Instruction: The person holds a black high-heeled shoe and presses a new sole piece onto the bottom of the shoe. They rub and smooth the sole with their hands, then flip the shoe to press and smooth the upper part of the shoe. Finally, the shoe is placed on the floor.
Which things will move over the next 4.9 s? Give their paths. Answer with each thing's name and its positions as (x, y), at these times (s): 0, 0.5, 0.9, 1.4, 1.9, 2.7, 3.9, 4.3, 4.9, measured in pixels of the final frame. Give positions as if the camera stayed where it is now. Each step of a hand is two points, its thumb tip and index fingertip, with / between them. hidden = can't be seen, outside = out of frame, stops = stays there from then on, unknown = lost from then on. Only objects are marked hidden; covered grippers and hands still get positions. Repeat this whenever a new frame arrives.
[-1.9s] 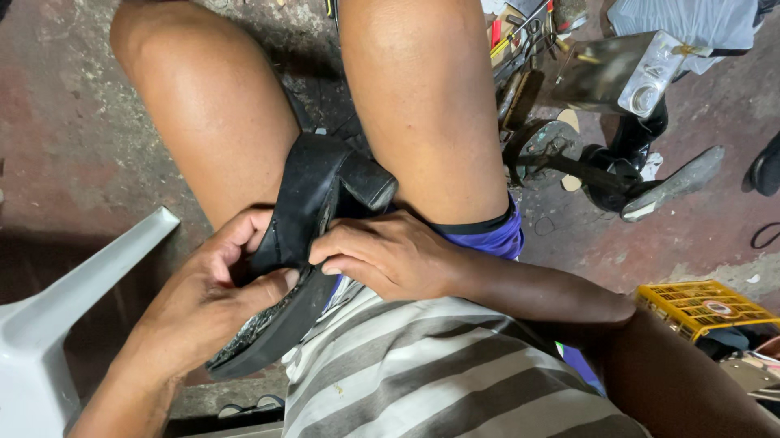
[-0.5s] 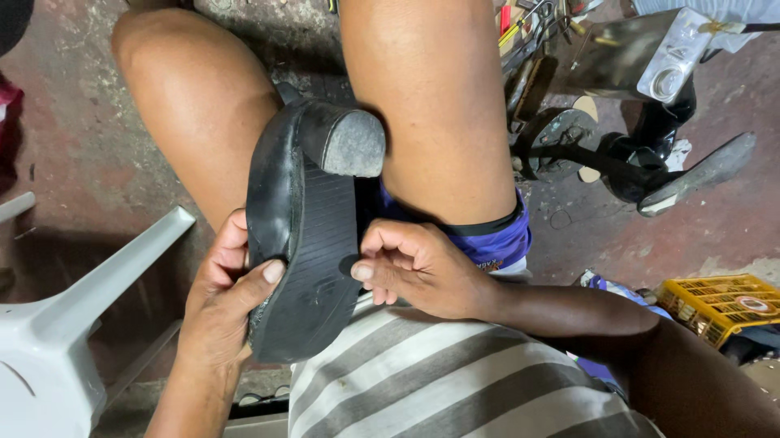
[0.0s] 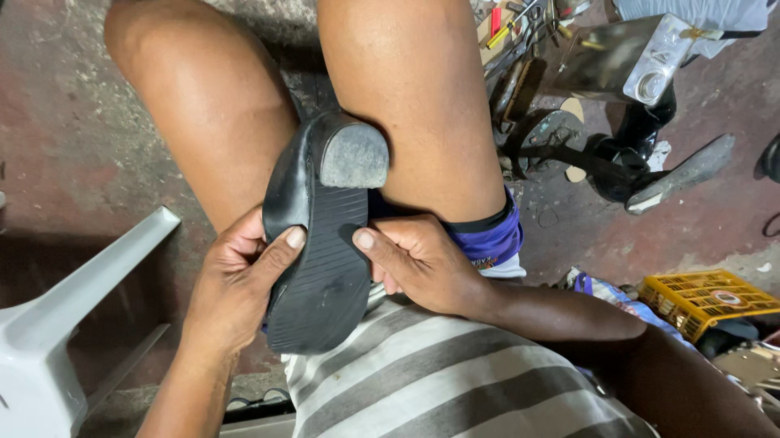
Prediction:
left hand: (301, 231)/(313, 214) (301, 234)/(316, 218) (314, 244)/(318, 224) (295, 223)/(311, 216) (301, 216)/(311, 212) (303, 225)/(319, 216) (313, 208)/(314, 198) (296, 190)/(312, 196) (312, 204)/(313, 201)
right hand: (361, 236)/(369, 271) (350, 239)/(362, 266) (345, 247)/(373, 272) (348, 247)/(370, 269) (357, 230)/(365, 258) (344, 242)/(372, 267) (343, 244)/(374, 266) (354, 221)/(373, 264) (338, 223)/(358, 260)

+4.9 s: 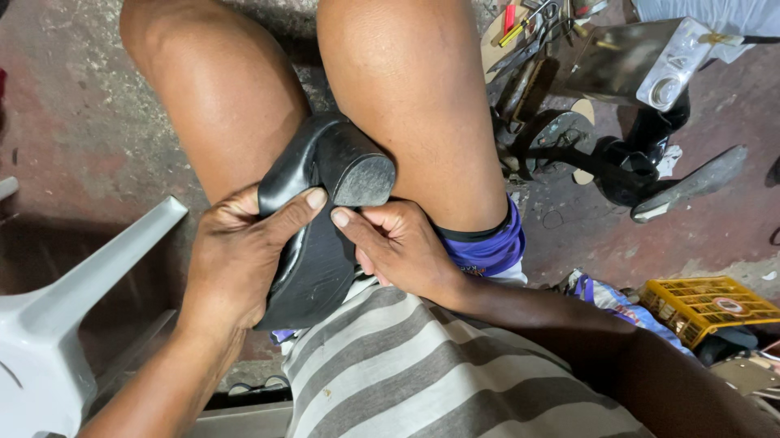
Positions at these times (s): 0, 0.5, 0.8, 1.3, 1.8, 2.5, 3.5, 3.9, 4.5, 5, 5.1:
black high-heeled shoe: (319, 219) (304, 216) (312, 194) (341, 142) (322, 146) (338, 188) (283, 215) (290, 229) (333, 108) (343, 23) (338, 12)
left hand: (314, 198)/(315, 195) (267, 203)/(283, 186) (266, 170)/(277, 143) (295, 167)/(309, 97) (294, 125)/(317, 72) (234, 137)/(270, 47) (285, 196)/(263, 122) (296, 229)/(289, 160) (263, 160)/(262, 30) (260, 44)/outside (274, 47)/outside
right hand: (340, 218)/(358, 256) (389, 264)/(377, 260) (378, 239)/(360, 230) (405, 188)/(365, 156) (373, 334)/(399, 191) (337, 254)/(347, 115) (370, 332)/(364, 233) (372, 285)/(349, 277) (410, 88)/(406, 50) outside outside

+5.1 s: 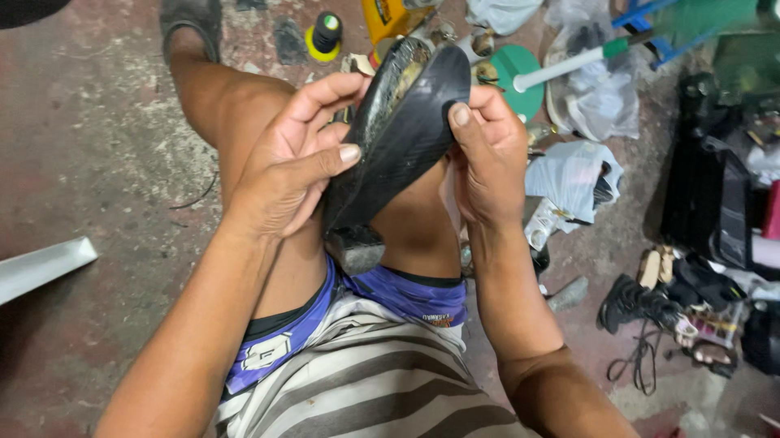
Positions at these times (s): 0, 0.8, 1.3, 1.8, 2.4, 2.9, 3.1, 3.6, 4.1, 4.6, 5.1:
black high-heeled shoe: (388, 148) (394, 137) (397, 134) (405, 138) (406, 137) (403, 142) (394, 140) stops
left hand: (352, 157)/(355, 81) (371, 126)/(370, 70) (368, 133)/(371, 77) (368, 152)/(367, 93) (367, 147)/(366, 87) (384, 134)/(370, 82) (374, 123)/(358, 71) (362, 154)/(355, 82) (379, 163)/(357, 99) (366, 155)/(347, 90) (357, 173)/(349, 97)
right hand: (458, 108)/(449, 99) (424, 128)/(465, 69) (424, 126)/(467, 81) (426, 129)/(463, 76) (437, 120)/(466, 63) (429, 133)/(455, 81) (433, 145)/(462, 110) (432, 153)/(456, 110) (402, 160)/(445, 97) (394, 150)/(456, 100) (404, 161)/(444, 118)

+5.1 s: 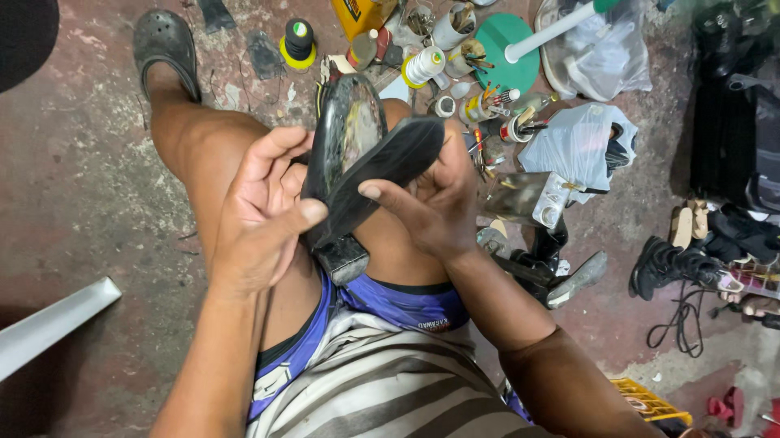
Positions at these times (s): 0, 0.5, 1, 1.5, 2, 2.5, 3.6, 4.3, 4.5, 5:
black high-heeled shoe: (353, 173) (350, 180) (348, 183) (344, 190) (348, 194) (345, 201) (298, 235) (272, 229) stops
left hand: (318, 211)/(299, 135) (307, 198)/(298, 150) (313, 209)/(309, 169) (295, 188)/(303, 149) (310, 197)/(313, 155) (303, 190)/(315, 174) (287, 225)/(267, 207) (175, 193)/(180, 173) (241, 203)/(212, 171) (254, 211)/(204, 187)
right hand: (368, 187)/(404, 138) (360, 186)/(382, 158) (353, 185)/(380, 160) (368, 191)/(380, 161) (356, 198)/(376, 158) (348, 210)/(370, 177) (322, 253)/(326, 220) (293, 218)/(270, 178) (274, 197)/(253, 167) (278, 214)/(252, 168)

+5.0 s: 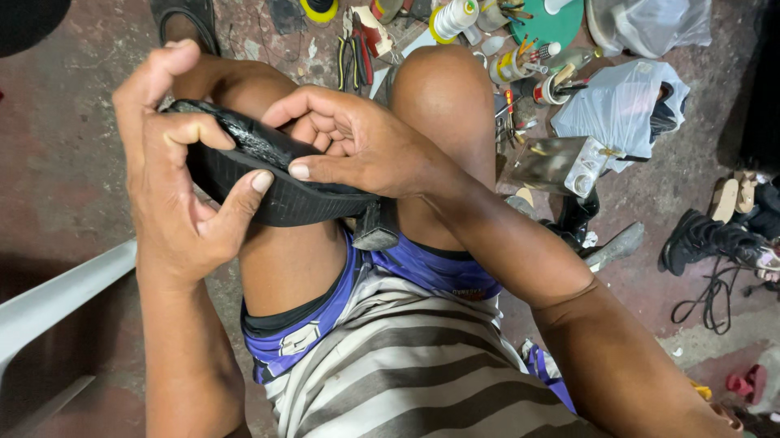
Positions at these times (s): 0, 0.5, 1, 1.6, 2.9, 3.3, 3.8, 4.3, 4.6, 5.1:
black high-heeled shoe: (288, 185) (294, 191) (340, 182) (329, 176) (342, 131) (391, 212) (392, 236) (390, 223) (400, 218) (395, 233)
left hand: (271, 169)/(219, 142) (274, 165)/(213, 124) (335, 163)/(288, 118) (322, 146)/(282, 111) (339, 138)/(278, 49) (379, 198)/(360, 124) (381, 176)/(387, 118) (372, 192)/(404, 133) (426, 228)/(414, 139) (401, 208)/(394, 140)
right hand: (297, 174)/(270, 124) (306, 168)/(274, 122) (358, 168)/(336, 94) (340, 154)/(315, 104) (373, 135)/(381, 65) (411, 208)/(423, 155) (424, 226)/(433, 183) (431, 213)/(429, 175) (433, 199)/(438, 163) (399, 194)/(416, 165)

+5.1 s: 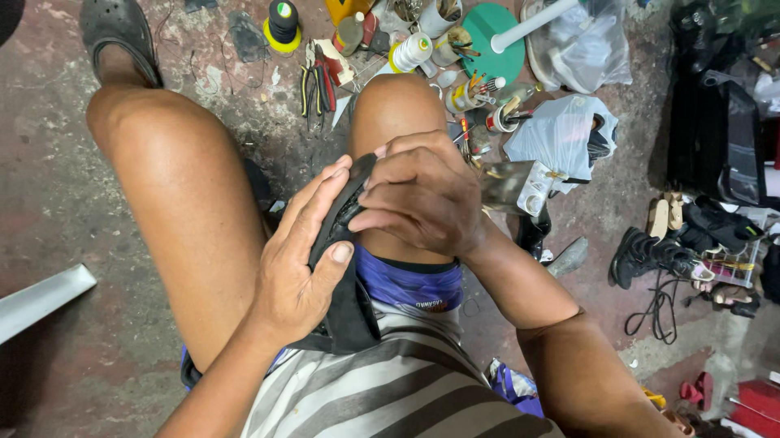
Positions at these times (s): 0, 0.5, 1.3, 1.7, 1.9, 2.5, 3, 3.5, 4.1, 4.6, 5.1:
black high-heeled shoe: (345, 265) (341, 263) (343, 255) (348, 240) (362, 238) (354, 284) (338, 277) (334, 280) (351, 273) (342, 285) (346, 288)
left hand: (350, 240)/(342, 171) (325, 237)/(336, 174) (340, 241)/(346, 184) (374, 258)/(345, 188) (382, 263)/(364, 193) (343, 266)/(342, 187) (360, 272)/(370, 207) (357, 260)/(358, 216) (351, 265)/(343, 210) (337, 268)/(356, 200) (355, 276)/(360, 214)
right hand: (349, 225)/(364, 196) (368, 222)/(345, 225) (350, 233)/(356, 210) (375, 224)/(392, 167) (399, 227)/(397, 167) (371, 240)/(376, 205) (376, 257)/(388, 237) (368, 249)/(384, 222) (374, 265)/(402, 219) (357, 280)/(372, 253) (362, 283)/(404, 229)

